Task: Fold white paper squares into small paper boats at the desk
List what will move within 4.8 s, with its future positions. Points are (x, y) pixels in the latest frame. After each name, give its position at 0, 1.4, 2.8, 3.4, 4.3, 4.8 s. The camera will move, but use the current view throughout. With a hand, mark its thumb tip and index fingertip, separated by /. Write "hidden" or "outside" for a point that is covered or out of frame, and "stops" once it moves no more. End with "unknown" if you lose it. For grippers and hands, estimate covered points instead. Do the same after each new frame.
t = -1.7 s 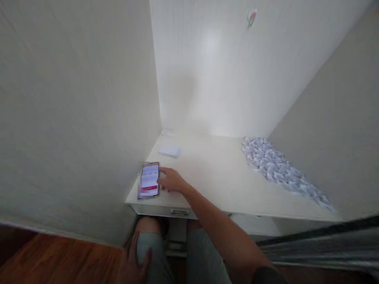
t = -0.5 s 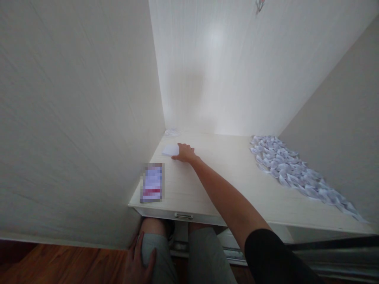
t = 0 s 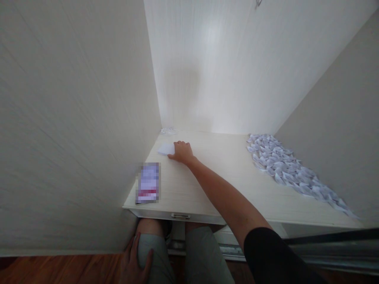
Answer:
white paper sheet for folding: hidden (167, 149) (195, 168) (186, 174) (192, 190) (219, 192)
flat white paper sheet: (168, 149) (167, 148) (199, 164) (208, 146) (170, 154) (170, 154)
left hand: (148, 249)/(139, 234) (147, 249)/(140, 234) (197, 170)/(187, 165) (186, 172)/(182, 174) (189, 190)/(180, 197) (221, 220)/(205, 181)
right hand: (168, 154)/(175, 147) (168, 155)/(171, 147) (205, 160)/(204, 157) (216, 146)/(216, 148) (207, 199)/(199, 201) (227, 207)/(230, 211)

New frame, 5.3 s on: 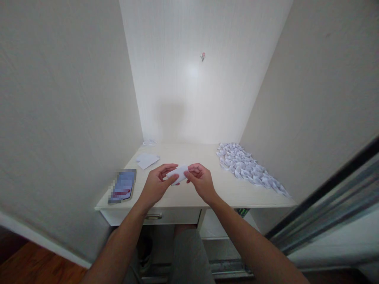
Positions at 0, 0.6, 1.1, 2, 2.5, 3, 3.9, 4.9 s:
white paper sheet for folding: (178, 174) (186, 161) (187, 164) (186, 163) (186, 164) (186, 163) (186, 164) (186, 160)
left hand: (180, 174)/(178, 166) (187, 158)/(188, 155) (186, 162)/(184, 159) (186, 162)/(185, 160) (186, 162)/(185, 160) (186, 162)/(184, 160) (186, 161)/(184, 160) (187, 160)/(183, 156)
right hand: (184, 172)/(187, 170) (189, 157)/(190, 157) (190, 159)/(190, 161) (189, 160)/(189, 159) (189, 159)/(189, 159) stops

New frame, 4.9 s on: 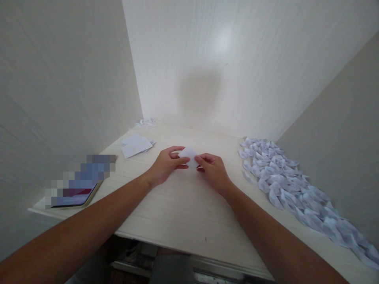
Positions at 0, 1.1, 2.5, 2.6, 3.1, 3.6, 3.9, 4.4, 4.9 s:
white paper sheet for folding: (189, 157) (194, 164) (195, 161) (194, 162) (194, 160) (192, 164) (191, 167) (195, 163) (190, 155)
left hand: (190, 158)/(186, 148) (192, 160)/(189, 149) (191, 165)/(190, 154) (191, 165)/(190, 152) (192, 167)/(189, 156) (192, 158)/(188, 164) (191, 157)/(187, 165) (189, 169)/(192, 151) (189, 161)/(191, 156)
right hand: (194, 156)/(193, 161) (196, 154)/(196, 160) (199, 152)/(201, 159) (198, 153)/(200, 160) (199, 151)/(201, 159) (195, 154)/(198, 162) (194, 156)/(196, 163) (198, 155)/(201, 160) (196, 159)/(195, 150)

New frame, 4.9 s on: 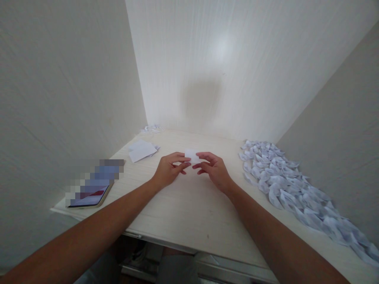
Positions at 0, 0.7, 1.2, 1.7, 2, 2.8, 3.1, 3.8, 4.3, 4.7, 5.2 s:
white paper sheet for folding: (191, 159) (194, 160) (193, 159) (195, 158) (194, 160) (193, 160) (193, 161) (193, 164) (193, 166) (191, 169) (193, 165)
left hand: (191, 164)/(193, 160) (190, 162)/(190, 156) (193, 161)/(190, 154) (193, 162)/(190, 160) (193, 164)/(190, 163) (191, 160)/(189, 153) (192, 161)/(190, 156) (193, 162)/(190, 159) (193, 162)/(191, 160) (194, 163)/(189, 165) (194, 165)/(191, 170)
right hand: (197, 162)/(196, 154) (194, 161)/(195, 164) (195, 160)/(201, 156) (197, 157)/(202, 158) (198, 157)/(198, 160) (196, 158)/(198, 161) (196, 158)/(197, 156) (195, 160)/(196, 159) (196, 162)/(195, 166) (194, 164)/(194, 169) (197, 160)/(196, 166)

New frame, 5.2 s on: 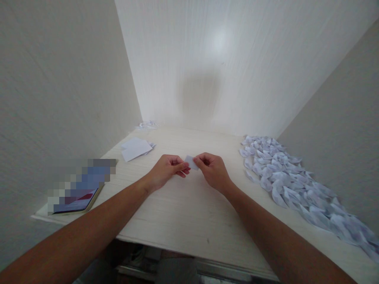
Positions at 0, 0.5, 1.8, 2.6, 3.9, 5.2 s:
white paper sheet for folding: (191, 163) (188, 162) (193, 162) (193, 159) (191, 163) (178, 182)
left hand: (192, 163)/(189, 168) (197, 168)/(196, 169) (192, 157)/(187, 168) (189, 157)/(188, 149) (188, 159)/(185, 156) (175, 178)/(179, 175)
right hand: (195, 158)/(194, 164) (193, 158)/(191, 164) (195, 155)/(197, 162) (196, 152)/(189, 157) (195, 156)/(196, 160) (182, 184)/(183, 186)

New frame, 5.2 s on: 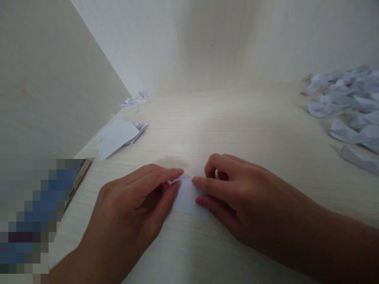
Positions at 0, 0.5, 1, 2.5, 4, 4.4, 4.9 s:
white paper sheet for folding: (187, 195) (191, 198) (189, 199) (193, 200) (201, 217) (200, 214) (197, 214)
right hand: (196, 197)/(199, 200) (198, 193)/(198, 200) (202, 191)/(199, 196) (208, 193)/(199, 193) (208, 195)/(201, 181) (212, 210)/(206, 218) (213, 221)/(199, 223)

